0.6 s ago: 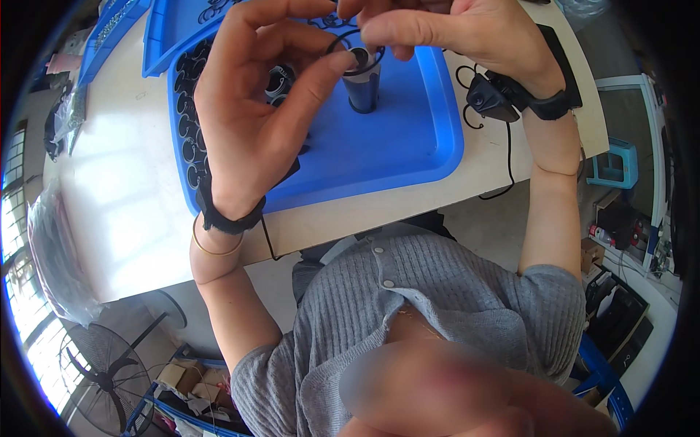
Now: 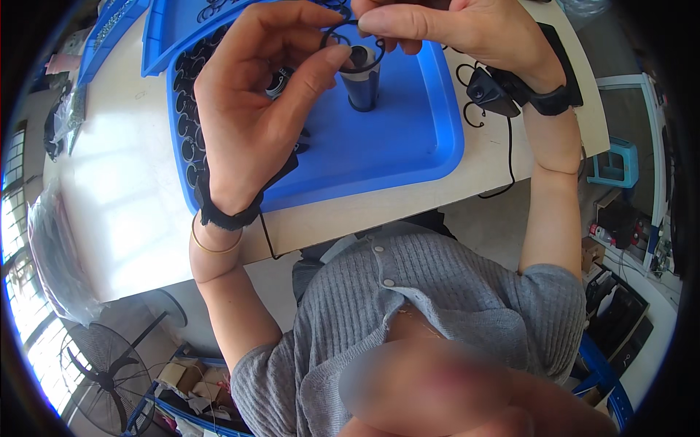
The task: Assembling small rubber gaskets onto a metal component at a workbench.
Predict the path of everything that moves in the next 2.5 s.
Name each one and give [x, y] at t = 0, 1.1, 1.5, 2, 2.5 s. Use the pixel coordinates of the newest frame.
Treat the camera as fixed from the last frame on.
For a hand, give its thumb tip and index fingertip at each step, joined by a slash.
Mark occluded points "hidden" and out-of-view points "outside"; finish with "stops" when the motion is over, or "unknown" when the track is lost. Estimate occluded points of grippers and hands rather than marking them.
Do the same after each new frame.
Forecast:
black ring-shaped component: [352, 47] [334, 39] [334, 37] [347, 33] [348, 33]
left hand: [320, 53]/[315, 16] [304, 44]/[303, 22] [305, 45]/[299, 22] [311, 46]/[305, 19] [312, 47]/[308, 23]
right hand: [369, 31]/[368, 29] [351, 30]/[343, 22] [347, 25]/[337, 12] [353, 21]/[341, 8] [353, 24]/[346, 12]

